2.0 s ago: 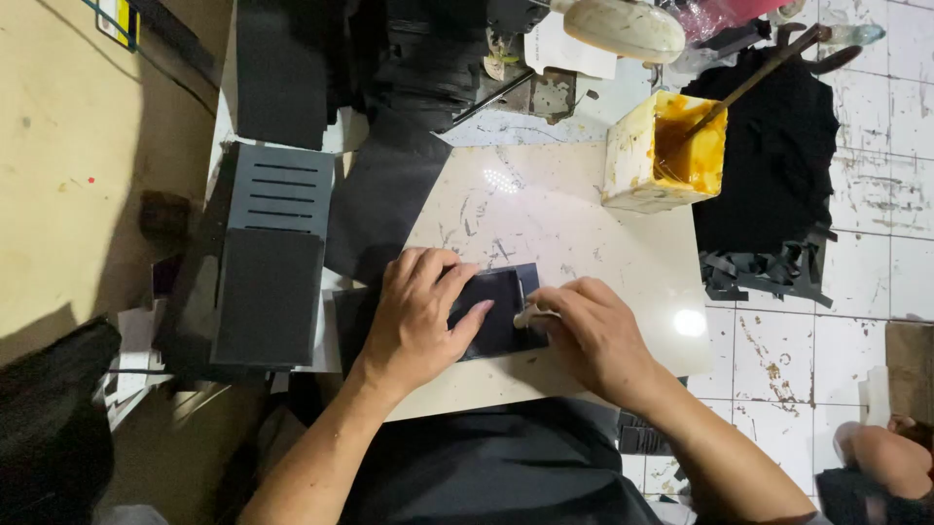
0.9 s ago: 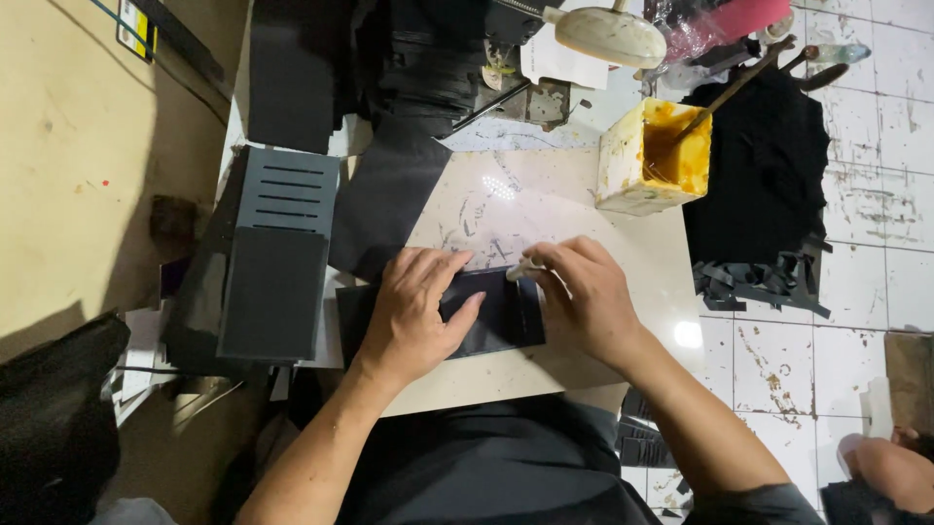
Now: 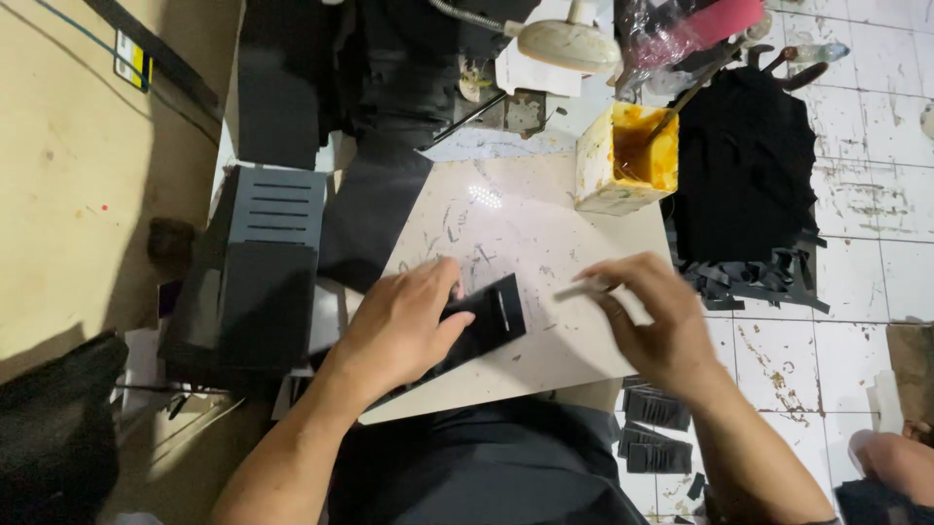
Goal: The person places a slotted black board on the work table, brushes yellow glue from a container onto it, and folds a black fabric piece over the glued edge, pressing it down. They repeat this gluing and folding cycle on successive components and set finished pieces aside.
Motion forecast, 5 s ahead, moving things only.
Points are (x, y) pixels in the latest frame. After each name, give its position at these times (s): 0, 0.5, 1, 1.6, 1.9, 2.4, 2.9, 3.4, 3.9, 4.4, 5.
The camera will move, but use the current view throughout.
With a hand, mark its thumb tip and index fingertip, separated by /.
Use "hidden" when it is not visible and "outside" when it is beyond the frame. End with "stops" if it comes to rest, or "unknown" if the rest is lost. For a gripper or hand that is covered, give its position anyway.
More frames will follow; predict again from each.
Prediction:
slotted black board with fabric pockets: (426, 338) (489, 344) stops
white glue applicator stick: (579, 289) (636, 146) (653, 192) (533, 247) (531, 260) (561, 307) (461, 266) (459, 305) (535, 229) (519, 163) (509, 172)
left hand: (462, 324)/(450, 298) (466, 302)/(446, 233) (450, 281)/(443, 228) (434, 272)/(437, 216) (427, 269)/(435, 214) (424, 267)/(431, 213) (420, 267)/(431, 211) (426, 267)/(431, 212) (421, 267)/(430, 213) (423, 268)/(436, 208) (412, 264)/(404, 214)
right hand: (588, 288)/(585, 279) (646, 145)/(644, 128) (669, 187)/(665, 165) (538, 244)/(534, 228) (537, 258)/(531, 243) (568, 305)/(562, 293) (466, 266)/(460, 251) (467, 303)/(454, 293) (546, 244)/(551, 229) (514, 179)/(515, 176) (506, 189)/(509, 177)

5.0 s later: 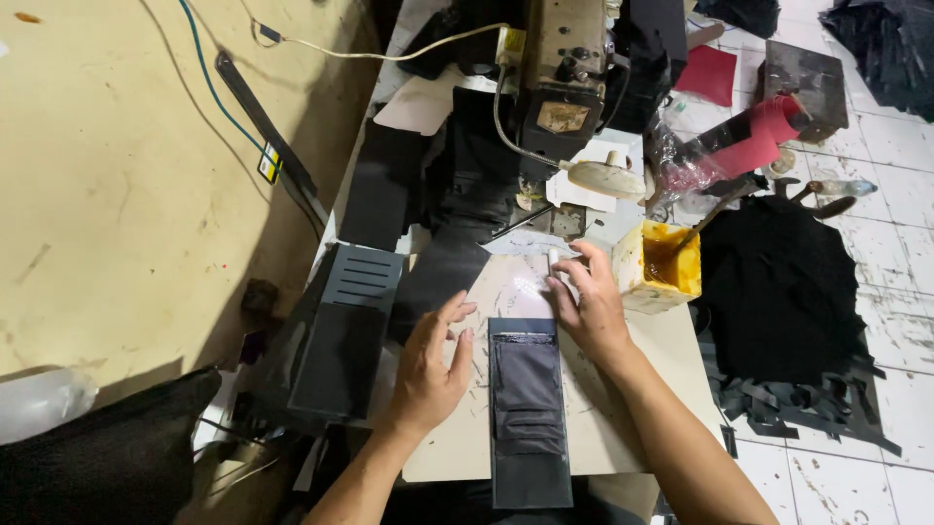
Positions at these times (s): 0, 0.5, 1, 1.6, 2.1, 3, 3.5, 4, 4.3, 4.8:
black fabric piece: (439, 281) (439, 281) (442, 295) (522, 445) (541, 430) (536, 417) (534, 409) (532, 407) (534, 410) (538, 429)
left hand: (466, 332)/(466, 289) (428, 316)/(423, 305) (429, 316)/(400, 278) (516, 427)/(525, 420) (526, 433)/(527, 421) (508, 370)/(492, 384) (506, 367)/(491, 380) (503, 367)/(487, 377) (484, 376)/(482, 351) (510, 399)/(504, 361)
right hand: (549, 276)/(552, 266) (535, 279)/(539, 259) (446, 277)/(462, 281) (539, 497)/(520, 456) (566, 390)/(602, 327) (556, 376)/(584, 320) (552, 364)/(585, 312) (551, 358)/(589, 306) (549, 353)/(593, 303) (560, 347)/(595, 293)

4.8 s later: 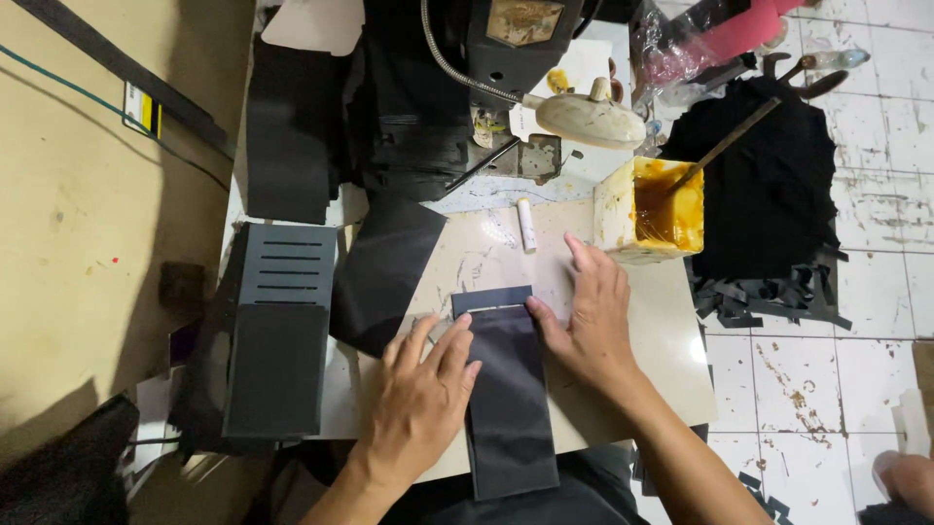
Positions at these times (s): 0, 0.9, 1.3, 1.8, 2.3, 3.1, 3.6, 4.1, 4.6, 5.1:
slotted black board with fabric pockets: (504, 389) (504, 389) (504, 389) (504, 389) (506, 385) (435, 383) (443, 364) stops
white glue applicator stick: (527, 225) (527, 225) (527, 225) (527, 225) (527, 225) (621, 217) (686, 202) (654, 208) (606, 367) (535, 301)
black fabric piece: (511, 400) (508, 411) (508, 417) (508, 417) (510, 417) (426, 408) (442, 377) (442, 371) (436, 368) (435, 369)
left hand: (479, 367)/(469, 327) (552, 406)/(523, 329) outside/(566, 477) (361, 429)/(337, 382) (481, 349)/(445, 296) (469, 377)/(482, 342) (488, 341)/(497, 310) (484, 334)/(485, 306) (491, 353)/(486, 315) (500, 352)/(485, 311)
right hand: (533, 300)/(569, 235) (513, 297)/(525, 231) (449, 262)/(444, 195) (419, 344)/(427, 234) (536, 360)/(515, 279) (600, 259)/(598, 213) (692, 202)/(698, 182) (660, 202)/(665, 195) (619, 371)/(613, 353) (540, 299)/(535, 283)

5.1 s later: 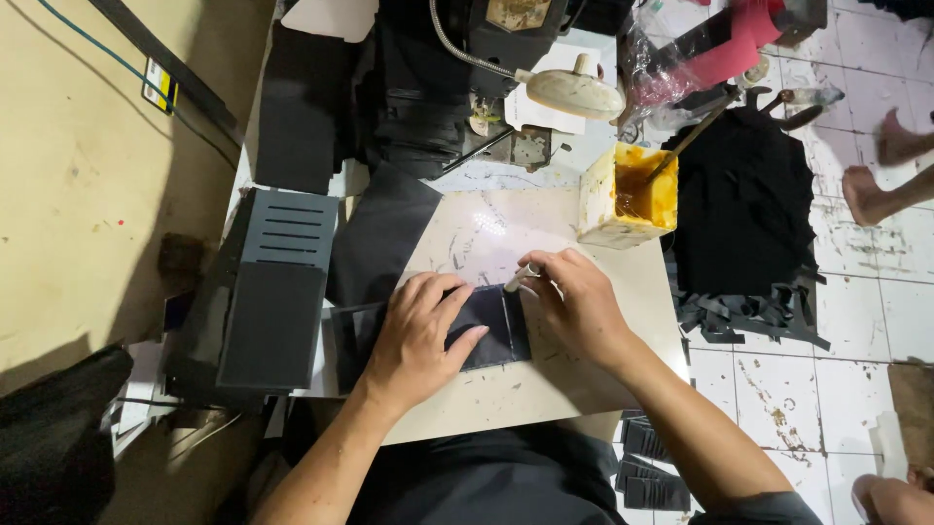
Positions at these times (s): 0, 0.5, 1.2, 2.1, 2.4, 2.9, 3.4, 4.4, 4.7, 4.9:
slotted black board with fabric pockets: (432, 338) (431, 335) (435, 333) (431, 334) (428, 332) (428, 328) (430, 329) (486, 345) (477, 346) (478, 350)
white glue applicator stick: (521, 277) (532, 333) (629, 254) (642, 230) (527, 277) (520, 303) (532, 328) (644, 175) (645, 190) (653, 221)
black fabric piece: (423, 340) (423, 336) (426, 334) (422, 336) (419, 334) (419, 330) (421, 331) (490, 353) (479, 354) (480, 359)
left hand: (487, 328)/(474, 288) (487, 326)/(476, 286) (487, 327)/(477, 280) (485, 326)/(472, 284) (481, 324)/(470, 281) (481, 320)/(471, 280) (483, 321)/(471, 280) (465, 300)/(450, 239) (456, 296)/(450, 242) (467, 302)/(451, 254)
right hand: (527, 278)/(522, 261) (535, 335)/(526, 319) (643, 260)/(649, 249) (649, 226)/(647, 207) (530, 280)/(524, 261) (526, 301)/(514, 286) (537, 327)/(526, 314) (648, 177)/(643, 166) (648, 182)/(647, 174) (661, 222)/(662, 206)

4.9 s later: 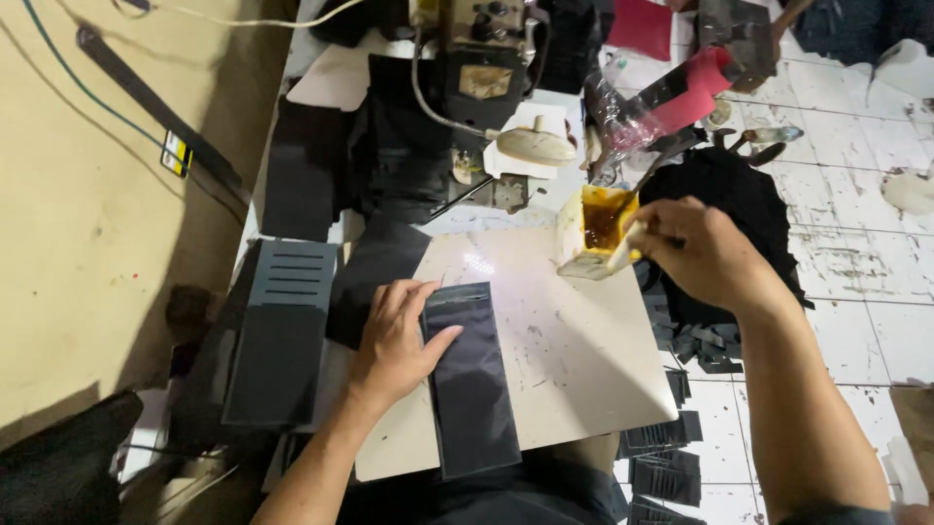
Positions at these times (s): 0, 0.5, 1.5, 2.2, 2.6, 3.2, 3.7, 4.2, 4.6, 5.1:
white glue applicator stick: (625, 246) (505, 281) (540, 359) (438, 298) (451, 354) (524, 250) (510, 222) (514, 228) stops
black fabric piece: (471, 386) (469, 382) (470, 381) (477, 387) (477, 387) (477, 387) (477, 387) (477, 387) (480, 369) (476, 344)
left hand: (458, 331)/(440, 287) (465, 330)/(440, 281) (458, 327)/(435, 287) (422, 293)/(403, 254) (425, 293)/(403, 254) (434, 296)/(436, 261) (412, 312)/(414, 279) (471, 458)/(468, 396) (474, 398)/(470, 386) (448, 331)/(440, 342)
right hand: (633, 247)/(633, 232) (509, 281)/(503, 267) (544, 360)/(532, 343) (439, 300)/(436, 284) (454, 352)/(449, 341) (537, 269)/(525, 255) (495, 256)/(495, 243) (545, 415)/(541, 424) (508, 449)/(492, 362) (499, 328)/(514, 264)

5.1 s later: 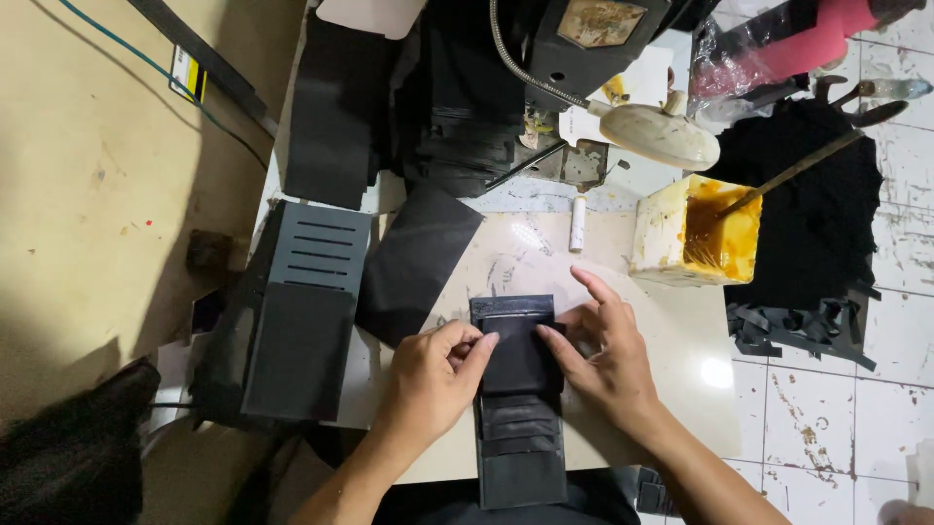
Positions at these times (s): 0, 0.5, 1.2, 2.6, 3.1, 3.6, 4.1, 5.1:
slotted black board with fabric pockets: (518, 400) (518, 400) (518, 400) (518, 400) (518, 400) (518, 400) (518, 400) (561, 432)
black fabric piece: (518, 356) (514, 342) (518, 342) (505, 356) (510, 349) (514, 391) (514, 391) (558, 366)
left hand: (491, 343)/(480, 354) (482, 325)/(469, 333) (461, 328)/(455, 317) (459, 317)/(470, 289) (585, 427)/(545, 338) outside (444, 456)/(419, 483) (532, 381)/(519, 363)
right hand: (547, 341)/(576, 271) (532, 313)/(580, 243) (546, 302)/(594, 240) (461, 347)/(467, 289) (543, 287)/(550, 215) (454, 343)/(479, 247) (445, 340)/(455, 245) (640, 315)/(617, 290)

